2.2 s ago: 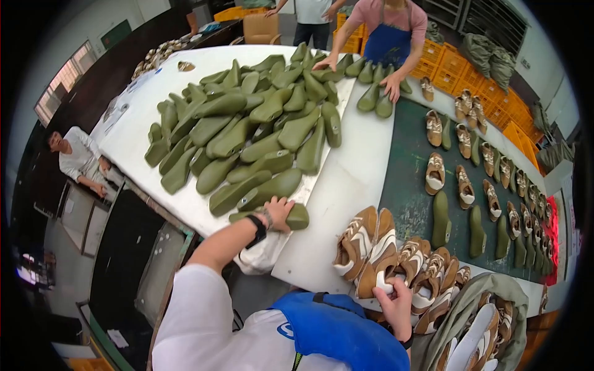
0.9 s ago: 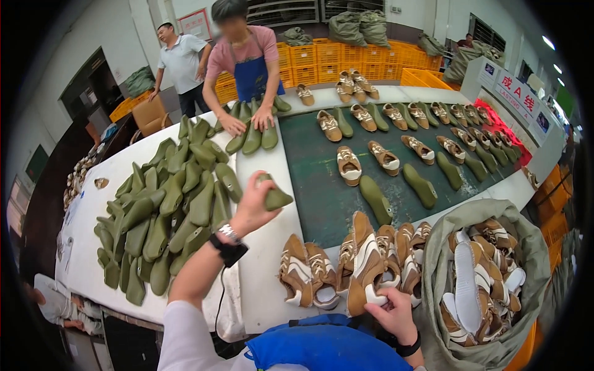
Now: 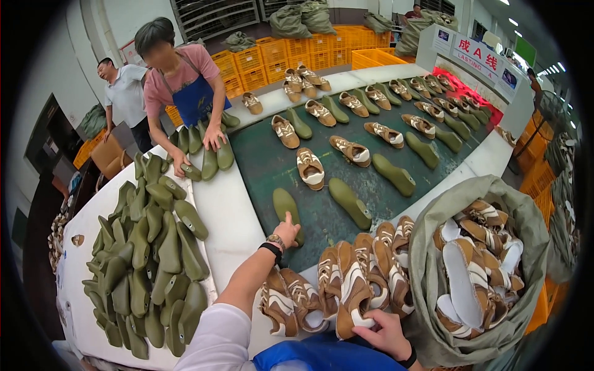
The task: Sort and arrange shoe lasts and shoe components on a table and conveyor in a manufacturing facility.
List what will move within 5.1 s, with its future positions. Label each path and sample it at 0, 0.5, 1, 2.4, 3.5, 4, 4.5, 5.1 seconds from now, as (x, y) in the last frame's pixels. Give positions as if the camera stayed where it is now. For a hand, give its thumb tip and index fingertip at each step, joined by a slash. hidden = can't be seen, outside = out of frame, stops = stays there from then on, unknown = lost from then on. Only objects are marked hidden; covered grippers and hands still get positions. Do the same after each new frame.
green shoe last: (287, 213) (304, 203) stops
brown and white shoe upper: (353, 290) (302, 276) (272, 296) (272, 222) (288, 208) stops
green shoe last: hidden (218, 232) (218, 232) (218, 232) (243, 285) stops
brown and white shoe upper: (464, 281) (464, 281) (464, 281) (464, 281) (461, 279) (453, 276) (372, 299) (226, 201)
left hand: (292, 244)/(296, 225) (303, 290)/(308, 276) (258, 289)/(275, 277) (237, 235)/(224, 223) (244, 294)/(244, 287) (358, 321)/(373, 302) (342, 331)/(346, 289) (298, 268)/(300, 250)
right hand: (353, 331)/(364, 320) (323, 334)/(329, 326) (294, 343)/(295, 332) (281, 230)/(282, 222) (463, 322)/(480, 309) (472, 311)/(466, 307) (458, 321)/(466, 304) (440, 332)/(453, 317)

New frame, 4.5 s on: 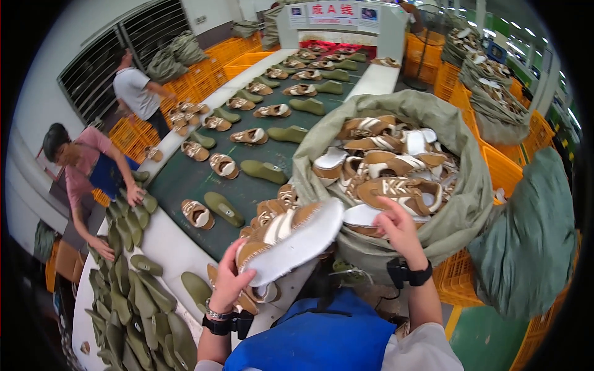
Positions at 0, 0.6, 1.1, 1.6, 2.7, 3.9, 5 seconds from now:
brown and white shoe upper: (288, 243) (161, 235) stops
brown and white shoe upper: (366, 219) (372, 224) (405, 181) (237, 221) (146, 245) stops
brown and white shoe upper: (399, 195) (399, 195) hidden hidden (385, 220) (253, 219) (148, 207)
left hand: (256, 272)/(245, 239) (227, 253)/(220, 238) (305, 276)/(301, 246) (247, 259)/(219, 229) (295, 285)/(299, 268) (220, 248)/(202, 226) (220, 271)/(213, 258)
right hand: (380, 217)/(378, 200) (384, 240)/(384, 220) (414, 192)/(407, 185) (347, 223)/(342, 209) (407, 240)/(421, 232) (291, 262)/(284, 249) (376, 211)/(375, 205)

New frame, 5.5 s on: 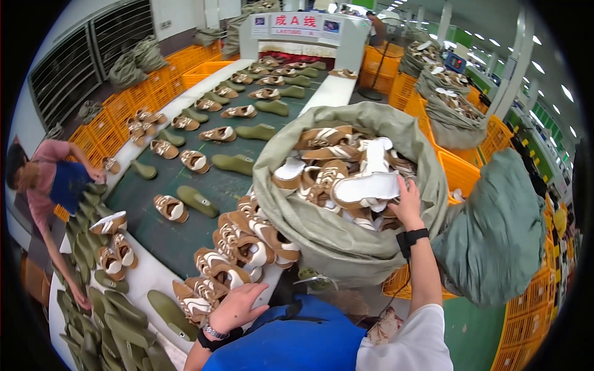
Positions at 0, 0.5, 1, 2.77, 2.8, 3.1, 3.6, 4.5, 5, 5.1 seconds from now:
green shoe last: (172, 314) (172, 314) (172, 314) (172, 314) (172, 314) (172, 314) (172, 314) (166, 240) (170, 230) (170, 230)
brown and white shoe upper: (367, 189) (360, 184) (298, 232) (119, 258) (111, 259) (91, 268) stops
brown and white shoe upper: (243, 247) (243, 247) (243, 247) (243, 247) (243, 247) (237, 240) (211, 288) (254, 279) (231, 245) (220, 238)
left hand: (266, 309)/(267, 287) (274, 308)/(274, 287) (273, 286)/(270, 255) (123, 287)/(117, 274) (114, 282)/(107, 271) (108, 259)/(95, 246) (182, 307)/(160, 295) (171, 243)/(161, 235) (192, 262)/(183, 244) (201, 282)/(184, 255)
right hand: (392, 206)/(400, 176) (394, 175)/(396, 162) (332, 196)/(331, 177) (268, 247)/(258, 235) (268, 251)/(258, 240) (257, 264)/(247, 254) (222, 317)/(209, 296) (270, 299)/(261, 279) (246, 284)/(243, 266) (237, 284)/(231, 270)

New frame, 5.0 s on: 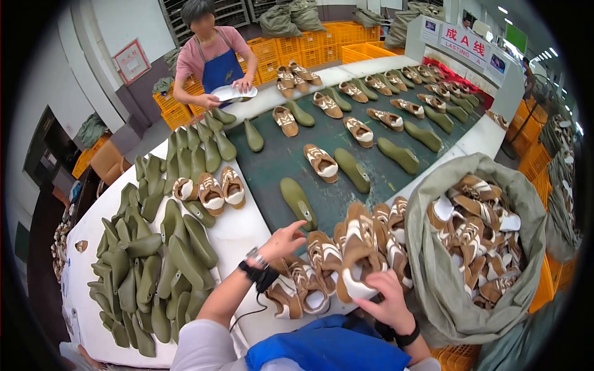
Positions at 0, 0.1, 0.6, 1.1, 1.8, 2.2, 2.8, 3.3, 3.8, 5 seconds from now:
brown and white shoe upper: (360, 252) (353, 242) (304, 219) (266, 182) (285, 177) stops
green shoe last: (190, 262) (190, 262) (190, 262) (190, 262) (190, 262) (184, 258) (220, 264) (243, 231) stops
brown and white shoe upper: hidden hidden hidden hidden hidden hidden hidden hidden (461, 248) (446, 218)
left hand: (306, 243)/(305, 220) (311, 273)/(310, 240) (302, 267)/(294, 251) (278, 200)/(266, 192) (279, 307)/(269, 285) (210, 270)/(185, 260) (206, 275)/(228, 261) (212, 242)/(225, 236) (354, 361)/(374, 340) (370, 299)/(378, 283)
right hand: (358, 301)/(368, 285) (348, 296)/(355, 283) (388, 285)/(391, 271) (439, 296)/(443, 288) (435, 286)/(438, 275) (394, 289)/(394, 279) (379, 297)/(377, 290) (415, 304)/(416, 298) (443, 305)/(447, 302) (460, 226)/(461, 224)

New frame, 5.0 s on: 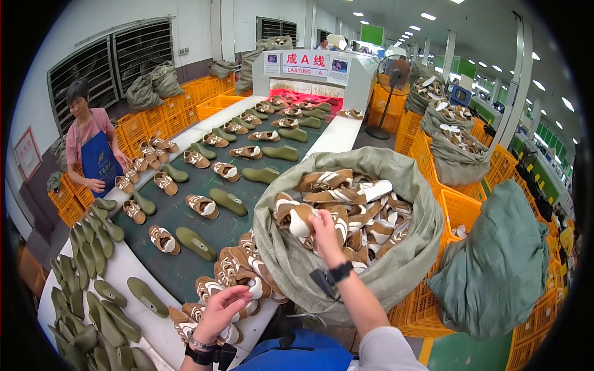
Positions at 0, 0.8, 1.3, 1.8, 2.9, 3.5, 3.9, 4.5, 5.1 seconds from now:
green shoe last: (148, 296) (148, 296) (146, 290) (171, 272) (182, 268) stops
brown and white shoe upper: (297, 216) (119, 260) (122, 264) stops
brown and white shoe upper: hidden hidden hidden hidden (323, 216) (223, 283) (237, 279) (202, 316) (213, 326)
left hand: (244, 301)/(247, 287) (128, 284)/(119, 278) (166, 301)/(152, 289) (189, 285)/(184, 277) (233, 314)/(230, 297) (218, 296)/(233, 281) (215, 311)/(205, 286) (197, 345)/(185, 332) (208, 348)/(201, 336)
right hand: (310, 216)/(313, 215) (271, 292)/(268, 284) (258, 294)/(255, 288) (267, 299)/(264, 296) (333, 235)/(339, 204) (243, 302)/(238, 267) (249, 293)/(241, 281) (220, 315)/(200, 306) (242, 311)/(241, 310)

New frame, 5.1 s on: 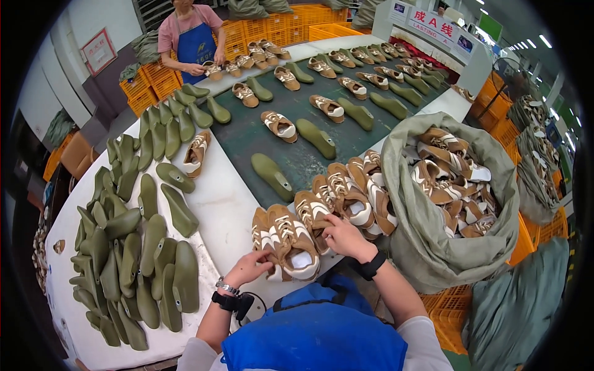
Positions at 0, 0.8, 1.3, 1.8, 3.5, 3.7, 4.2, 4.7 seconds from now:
brown and white shoe upper: (432, 184) (432, 184) (440, 178) (427, 164) (265, 201) (279, 185) (259, 151) (256, 148)
left hand: (270, 265)/(267, 250) (305, 234)/(305, 212) (333, 251)/(337, 226) (358, 225)/(361, 183) (271, 223)/(256, 204) (285, 230)/(280, 217) (265, 170)/(260, 166) (261, 208)/(257, 191)
right hand: (329, 237)/(326, 234) (425, 246)/(423, 246) (436, 172)/(442, 170) (404, 186)/(388, 171) (288, 245)/(284, 221) (296, 236)/(291, 217) (396, 226)/(398, 212) (365, 225)/(364, 214)

